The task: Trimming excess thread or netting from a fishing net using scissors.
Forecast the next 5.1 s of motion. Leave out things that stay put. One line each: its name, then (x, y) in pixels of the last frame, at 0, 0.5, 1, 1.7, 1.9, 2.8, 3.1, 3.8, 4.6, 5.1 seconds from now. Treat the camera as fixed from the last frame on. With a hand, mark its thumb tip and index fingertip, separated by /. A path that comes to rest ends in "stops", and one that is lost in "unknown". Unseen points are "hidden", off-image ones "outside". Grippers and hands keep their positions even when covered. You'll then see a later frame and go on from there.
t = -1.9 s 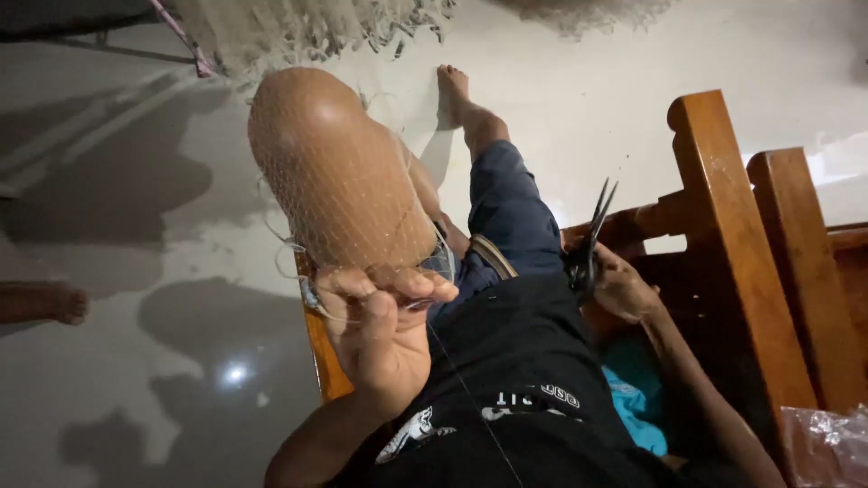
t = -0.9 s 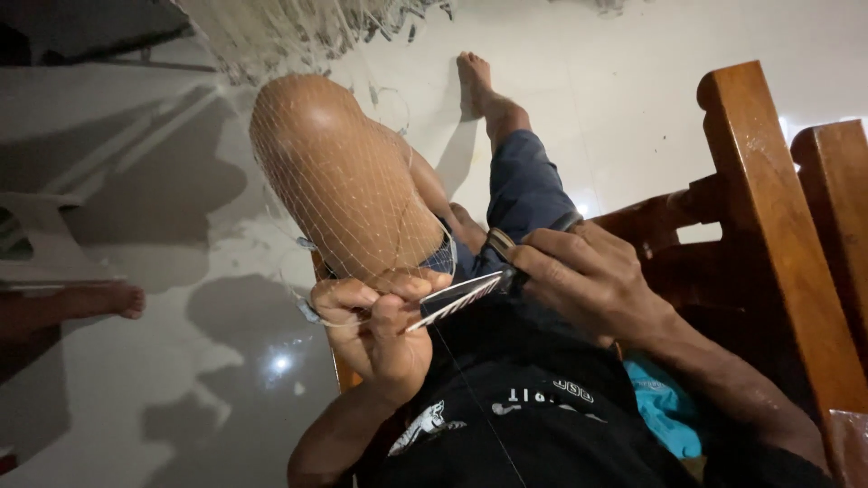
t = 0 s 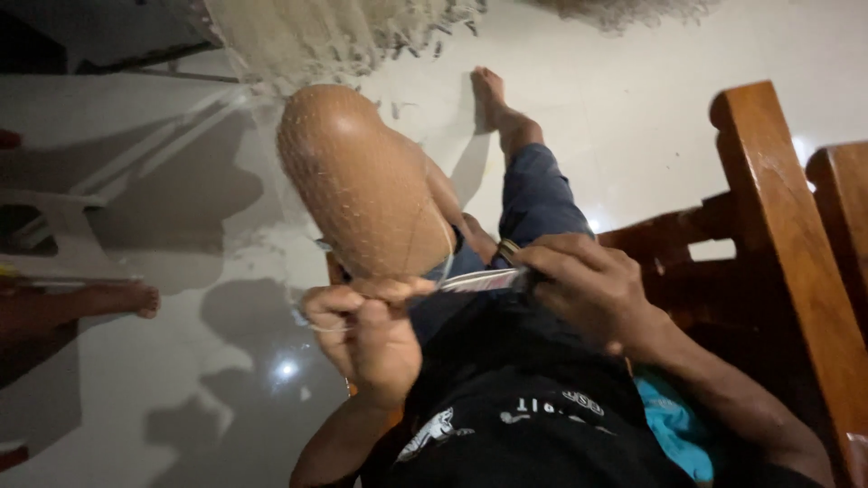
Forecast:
black-handled scissors with striped blade: (507, 279) (471, 285) (433, 285) (422, 279) (429, 278) (586, 262) (593, 246) (634, 234) (561, 485) (642, 255)
nylon fishing net with small weights: (359, 237) (333, 237) (311, 248) (309, 242) (308, 242) (404, 202) (434, 190) (427, 190) (393, 178) (354, 189)
left hand: (372, 305)/(359, 303) (246, 288)/(266, 298) (269, 297)/(279, 291) (265, 306)/(279, 307) (280, 312)/(292, 314) (457, 229)/(461, 230) (498, 216)/(506, 220) (510, 212)/(518, 203) (444, 188)/(457, 154) (462, 203)/(474, 198)
right hand: (536, 263)/(521, 260) (491, 281)/(482, 269) (439, 285)/(434, 266) (414, 304)/(439, 262) (415, 305)/(442, 262) (552, 287)/(599, 252) (550, 269)/(609, 245) (574, 259)/(629, 242) outside (636, 270)/(639, 276)

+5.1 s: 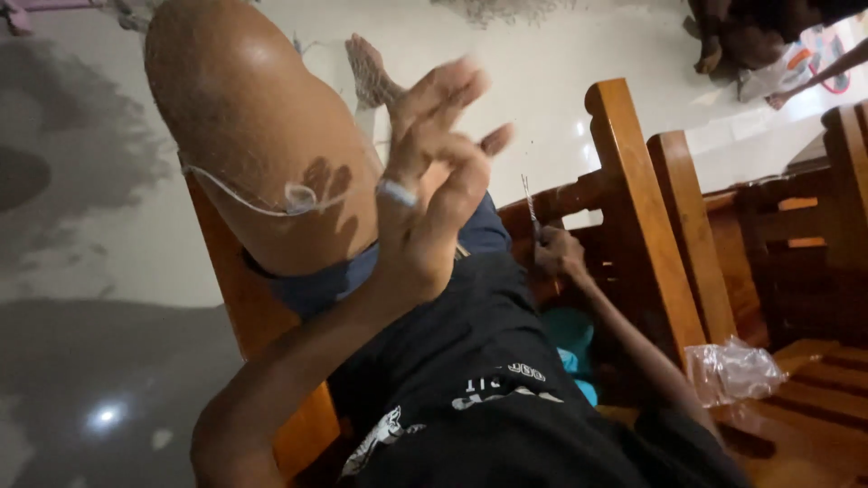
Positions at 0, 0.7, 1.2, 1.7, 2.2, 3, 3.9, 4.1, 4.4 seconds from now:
black-handled scissors with striped blade: (537, 228) (549, 201) (647, 150) (601, 173) (646, 117) (499, 119) (541, 123) (528, 147) (481, 197)
nylon fishing net with small weights: (325, 149) (372, 111) (362, 128) (392, 155) (310, 187) (331, 114) (337, 144) (355, 144) (356, 143)
left hand: (477, 166)/(492, 159) (452, 133)/(464, 113) (483, 133)/(467, 119) (519, 220)/(511, 146) (391, 215)/(435, 127) (432, 85)/(473, 60) (429, 153)/(444, 172) (457, 131)/(463, 131) (458, 127)/(493, 80)
right hand: (535, 242)/(535, 247) (529, 235)/(546, 222) (559, 176)/(597, 156) (513, 165)/(549, 161) (520, 94)/(596, 111) (454, 171)/(423, 105) (545, 96)/(511, 108) (476, 172)/(478, 153) (449, 233)/(453, 189)

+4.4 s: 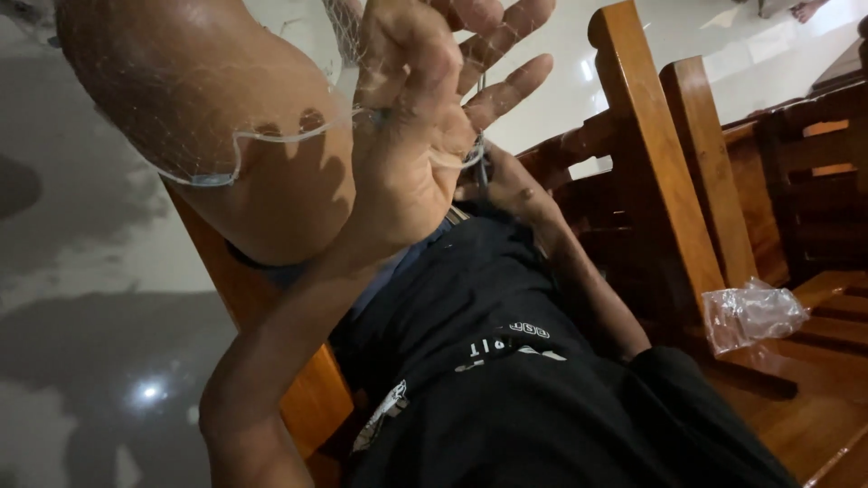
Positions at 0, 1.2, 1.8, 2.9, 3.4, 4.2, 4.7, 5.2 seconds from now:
black-handled scissors with striped blade: (481, 149) (575, 124) (586, 125) (629, 115) (628, 92) (548, 226) (584, 164) (547, 132)
nylon fishing net with small weights: (319, 95) (300, 98) (344, 104) (321, 58) (314, 67) (332, 98) (312, 111) (315, 104)
left hand: (441, 62)/outside (417, 60)/(419, 59) (482, 55)/(480, 53) (435, 3)/outside (417, 13)/outside (439, 90)/(443, 84) (417, 85)/(420, 81) (424, 81)/(422, 74)
right hand: (449, 193)/(450, 144) (526, 194)/(524, 132) (552, 168)/(588, 106) (610, 190)/(583, 117) (542, 154)/(590, 103) (549, 278)/(536, 217) (558, 199)/(577, 151) (556, 161)/(579, 111)

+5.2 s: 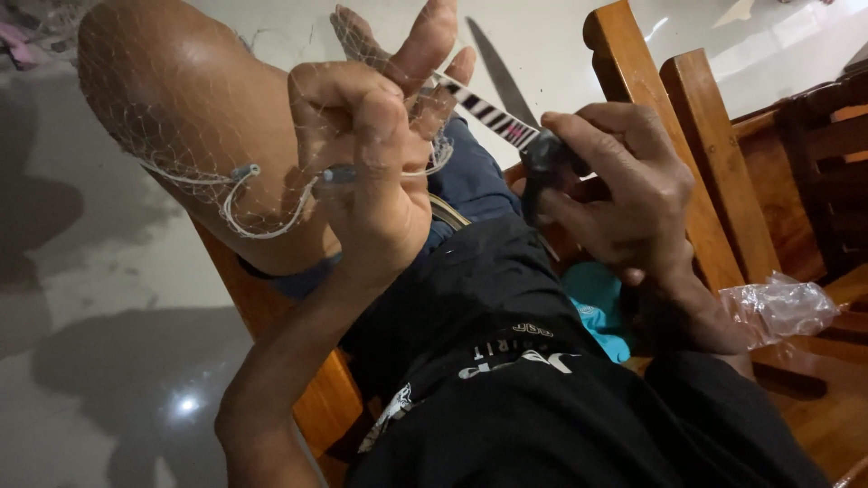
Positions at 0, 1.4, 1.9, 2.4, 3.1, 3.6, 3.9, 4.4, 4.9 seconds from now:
black-handled scissors with striped blade: (529, 141) (638, 130) (631, 159) (475, 29) (258, 197) (333, 210) (426, 191) (429, 255) (393, 268)
nylon fishing net with small weights: (285, 136) (280, 134) (273, 139) (186, 208) (135, 190) (212, 190) (206, 212) (168, 196) (138, 179)
left hand: (380, 109)/(384, 101) (363, 98)/(368, 102) (348, 100)/(361, 104) (142, 221)/(141, 211) outside (106, 263)/(113, 275) (104, 293)/(114, 304) (22, 273)/(16, 288) outside
right hand: (541, 168)/(557, 119) (566, 161)/(609, 131) (557, 191)/(608, 147) (429, 167)/(434, 83) (267, 271)/(249, 212) (373, 291)/(281, 233) (426, 289)/(381, 231) (424, 288)/(392, 247) (439, 265)/(394, 233)

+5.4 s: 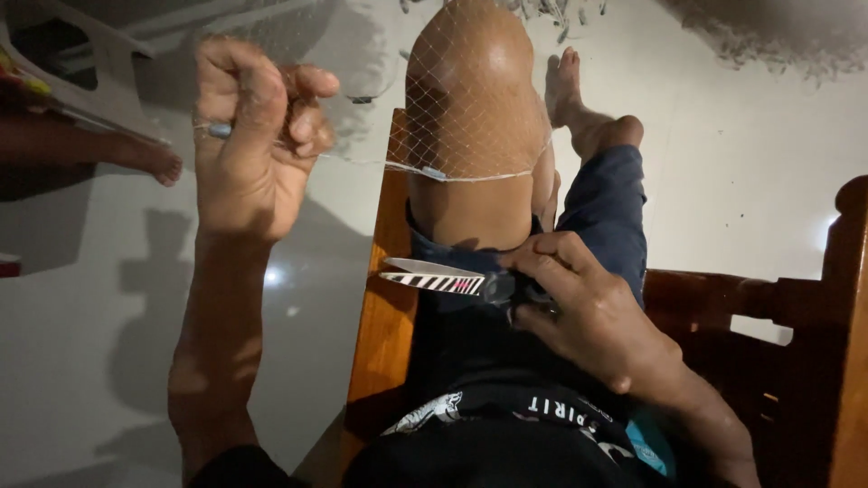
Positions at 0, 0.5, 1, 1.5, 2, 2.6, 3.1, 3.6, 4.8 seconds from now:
black-handled scissors with striped blade: (483, 286) (522, 256) (508, 258) (522, 233) (602, 261) (553, 225) (600, 254) (677, 270) (708, 230)
nylon fishing net with small weights: (400, 122) (383, 138) (386, 139) (401, 154) (478, 155) (466, 130) (485, 138) (525, 148) (564, 147)
left hand: (268, 76)/(260, 86) (278, 105)/(284, 105) (272, 106)/(283, 91) (321, 130)/(324, 134) (465, 153)/(450, 146) (389, 108)/(398, 113) (475, 134)/(476, 141) (630, 178)/(605, 166) (674, 146)/(647, 139)
right hand: (519, 311)/(503, 256) (534, 279)/(528, 237) (529, 290)/(520, 240) (533, 254)/(536, 216) (588, 255)/(614, 227) (537, 263)/(578, 199) (561, 296)/(615, 218) (623, 298)/(688, 230) (632, 267)/(715, 209)

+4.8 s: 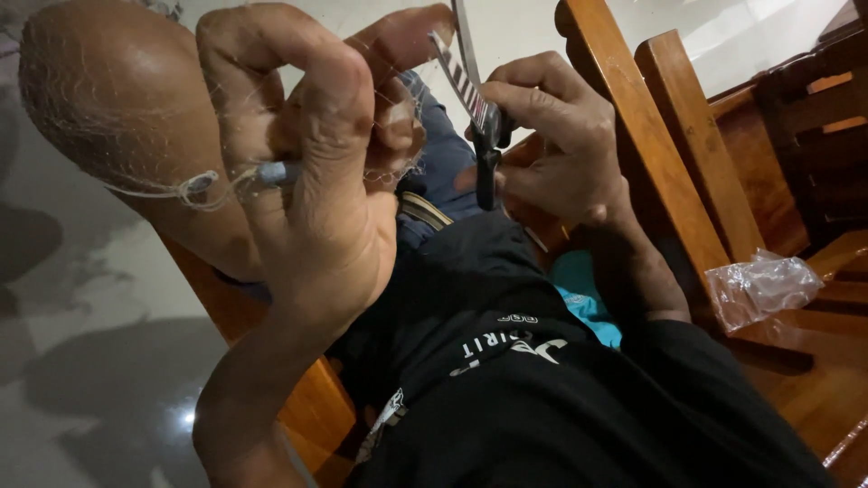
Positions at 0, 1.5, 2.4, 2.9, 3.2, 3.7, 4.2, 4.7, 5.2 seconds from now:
black-handled scissors with striped blade: (481, 115) (423, 153) outside outside outside outside (496, 29) (462, 78) (501, 94)
nylon fishing net with small weights: (237, 136) (93, 236) outside outside outside (408, 65) (369, 125) (333, 150) (366, 124)
left hand: (343, 63)/(323, 70) outside outside/(28, 254) outside outside (412, 173)/outside (330, 198)/(327, 133) (309, 214)/(339, 174) (277, 170)/(271, 157)
right hand: (452, 187)/(473, 94) (404, 207)/(397, 166) (381, 44)/(395, 16) (456, 65)/outside outside outside (467, 95)/(466, 95) (462, 149)/(423, 123) (490, 146)/(452, 96)

